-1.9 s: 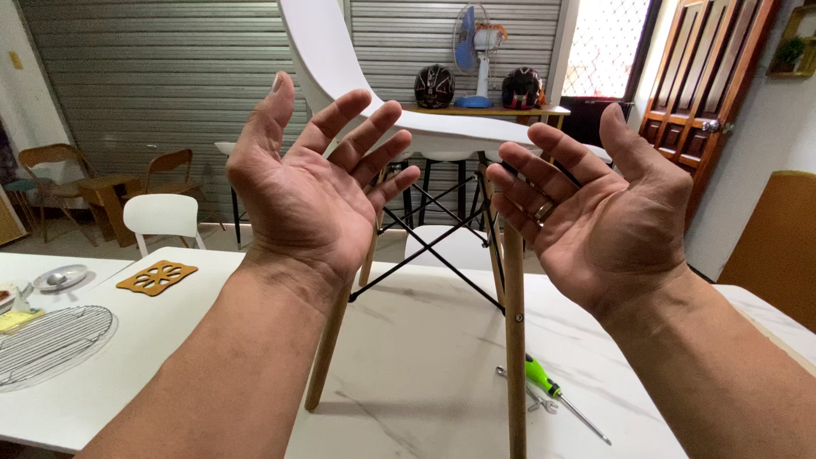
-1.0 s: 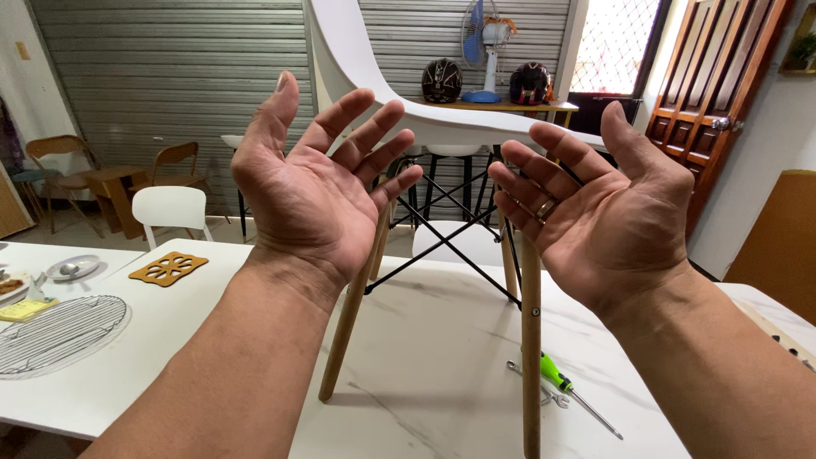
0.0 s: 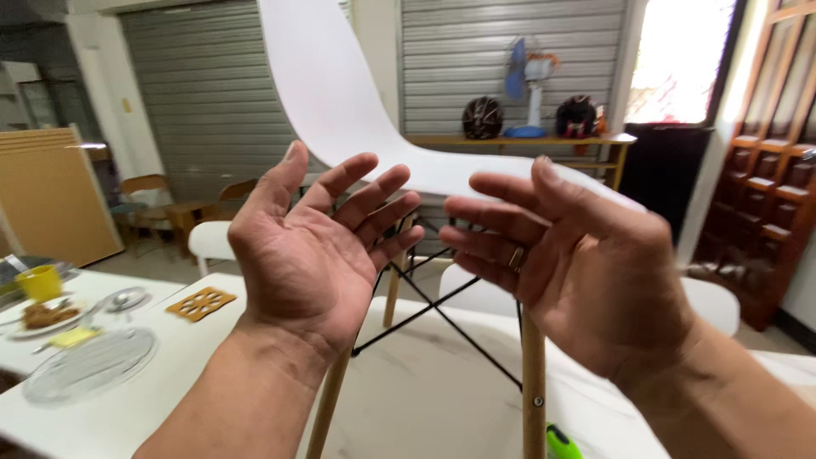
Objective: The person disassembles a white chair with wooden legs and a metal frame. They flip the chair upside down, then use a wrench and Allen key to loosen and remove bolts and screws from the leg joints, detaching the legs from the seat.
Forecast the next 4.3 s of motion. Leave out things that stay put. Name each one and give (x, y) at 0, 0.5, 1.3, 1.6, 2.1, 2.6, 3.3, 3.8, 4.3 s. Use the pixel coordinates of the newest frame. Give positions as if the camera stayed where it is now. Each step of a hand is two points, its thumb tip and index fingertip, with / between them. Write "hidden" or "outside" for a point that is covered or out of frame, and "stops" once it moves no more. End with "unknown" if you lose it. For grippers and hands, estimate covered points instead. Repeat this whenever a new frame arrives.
white chair with wooden legs: (431, 214) (431, 214) (431, 214) (431, 214) (439, 206) (418, 220) (398, 217) (406, 200) (410, 207)
left hand: (290, 152)/(371, 158) (343, 202)/(397, 210) (385, 264)/(407, 269) (354, 268)/(389, 282) (364, 237)/(389, 248) (320, 254)/(350, 251) (350, 163)/(363, 172) (384, 81)/(401, 89) (367, 115)/(378, 117)
right hand: (552, 161)/(471, 183) (588, 167)/(509, 180) (501, 137)/(488, 131) (490, 149)/(492, 133) (579, 182)/(577, 206) (524, 196)/(531, 225) (513, 229)/(525, 243) (490, 291)/(492, 321) (465, 338)/(475, 349)

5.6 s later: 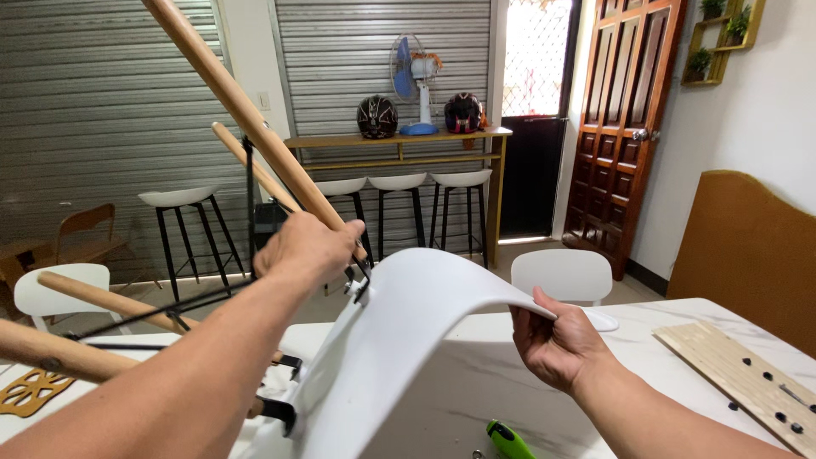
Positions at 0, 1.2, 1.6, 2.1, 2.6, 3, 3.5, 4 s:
white chair with wooden legs: (338, 338) (385, 366) (388, 406) (383, 392) (339, 395) (350, 403) (389, 380) (389, 380)
left hand: (360, 230)/(343, 251) (411, 274)/(396, 281) (438, 307)/(421, 317) (393, 401)/(374, 376) outside outside outside (500, 445)/(496, 453)
right hand: (541, 287)/(525, 295) (486, 322)/(473, 327) (506, 356)/(494, 368) (510, 373)/(507, 387) (435, 397)/(460, 367) (359, 455)/(374, 409) outside outside

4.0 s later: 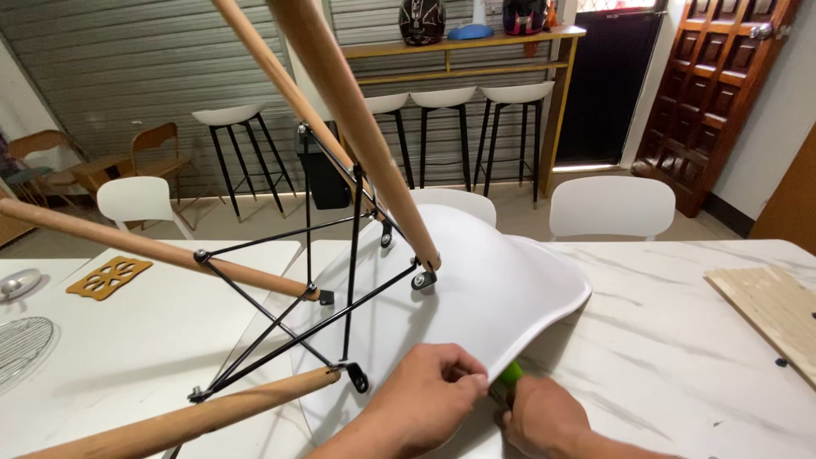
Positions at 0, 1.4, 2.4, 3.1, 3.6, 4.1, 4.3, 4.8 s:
silver combination wrench: hidden (494, 265) (353, 265) (277, 173) (235, 219) (253, 235) (239, 238) (259, 225)
left hand: (480, 382)/(478, 388) (497, 241)/(540, 266) (337, 224)/(374, 239) (274, 129)/(301, 166) (201, 176)/(220, 203) (160, 263)/(179, 261) (169, 258)/(166, 267) (161, 282)/(185, 278)
right hand: (509, 420)/(523, 411) (522, 300)/(510, 333) (374, 253)/(368, 230) (270, 175)/(287, 172) (202, 229)/(223, 214) (228, 247)/(233, 240) (214, 242)/(218, 238) (239, 222)/(239, 227)

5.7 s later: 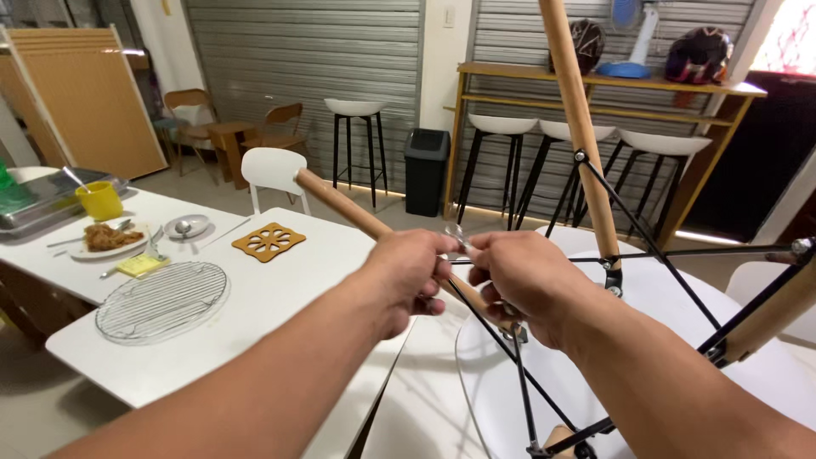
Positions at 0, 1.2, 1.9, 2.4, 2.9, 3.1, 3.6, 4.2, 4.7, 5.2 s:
white chair with wooden legs: (599, 357) (555, 341) (583, 356) stops
silver combination wrench: (469, 252) (500, 380) (537, 363) (516, 327) (504, 310) (497, 289) (501, 270) (504, 239) (525, 221) (495, 237)
silver Allen key: hidden hidden hidden hidden (537, 296) (521, 278) (525, 258) (547, 229) (595, 222) (560, 248)
left hand: (449, 242)/(452, 253) (387, 254)/(390, 269) (461, 369)/(469, 375) (508, 277)/(550, 298) (493, 264)/(539, 283) (485, 242)/(525, 261) (489, 215)/(523, 234) (507, 192)/(529, 210) (539, 190)/(560, 202) (505, 226)/(522, 230)
right hand: (474, 252)/(455, 257) (492, 390)/(503, 375) (538, 377)/(538, 376) (525, 293)/(525, 294) (517, 287)/(535, 322) (512, 268)/(520, 297) (518, 244)/(531, 272) (573, 218)/(559, 228) (613, 187)/(586, 200) (554, 219)/(529, 244)

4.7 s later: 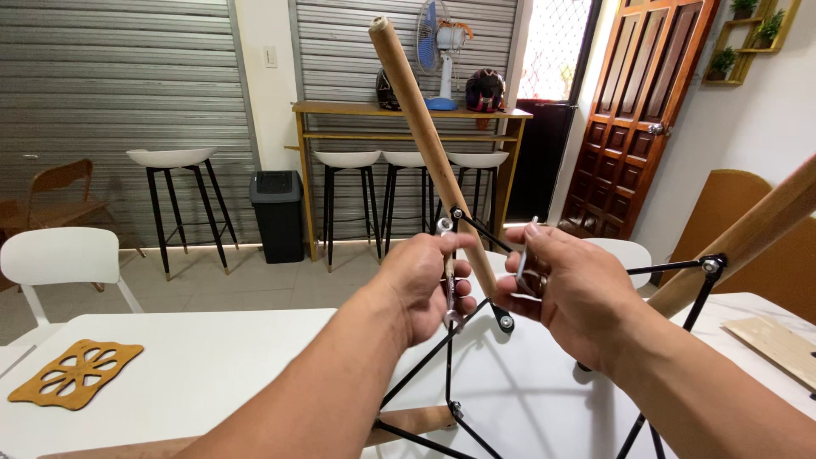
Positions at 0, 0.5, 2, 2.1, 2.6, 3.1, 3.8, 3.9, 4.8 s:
white chair with wooden legs: (535, 382) (535, 382) (535, 382) (535, 382) (535, 382) (535, 382) (535, 382) (535, 382) (531, 404)
silver combination wrench: (449, 272) (429, 304) (379, 444) (371, 452) outside hidden hidden hidden outside
silver Allen key: (524, 261) (502, 300) (389, 379) (388, 392) (381, 401) (384, 394) (386, 397) (386, 396) (407, 425)
left hand: (455, 235)/(476, 242) (438, 290)/(455, 287) outside outside outside/(353, 450) outside/(370, 451) outside/(360, 444) outside/(364, 449) (370, 442)/(348, 427)
right hand: (531, 222)/(507, 239) (487, 270)/(466, 302) (375, 355)/(372, 338) (372, 355)/(371, 356) (384, 403)/(394, 402) (387, 397)/(406, 396) (395, 400)/(408, 402) (396, 401)/(405, 401) (378, 405)/(394, 426)

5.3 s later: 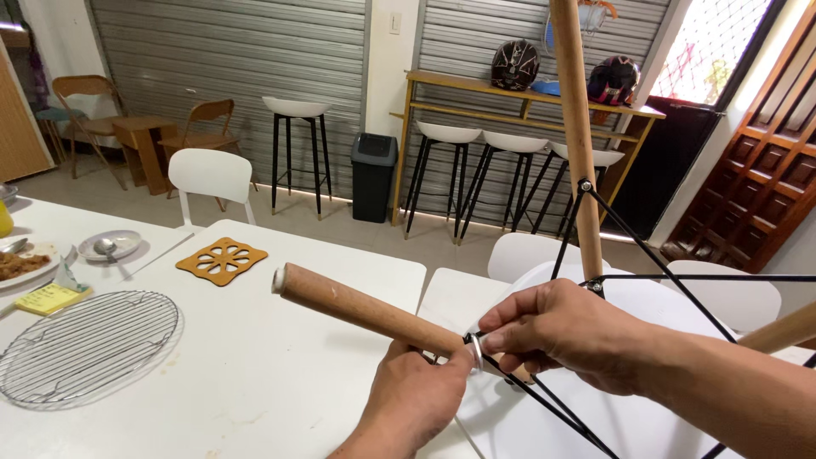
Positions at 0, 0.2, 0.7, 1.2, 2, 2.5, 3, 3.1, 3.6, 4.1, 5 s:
silver combination wrench: (444, 376) (444, 380) (401, 433) (385, 383) (448, 414) (351, 455) outside outside outside stops
silver Allen key: (478, 352) (478, 348) hidden hidden (483, 367) (497, 333) (492, 331) (488, 329) (489, 330) (487, 330) (470, 294)
left hand: (473, 351)/(435, 355) (468, 369)/(438, 364) (406, 456)/(385, 424) (379, 411)/(373, 404) (482, 400)/(478, 415) outside/(355, 443) (380, 458)/(368, 412) (427, 427)/(403, 376) (451, 343)/(440, 333) (461, 348)/(445, 335) (492, 346)/(466, 347)
right hand: (483, 337)/(487, 339) (476, 360)/(479, 353) (523, 395)/(524, 398) (495, 401)/(493, 400) (481, 367)/(471, 385) (499, 342)/(502, 347) (494, 329)/(501, 338) (492, 329)/(499, 334) (494, 327)/(498, 342) (486, 335)/(488, 328) (482, 315)/(478, 303)

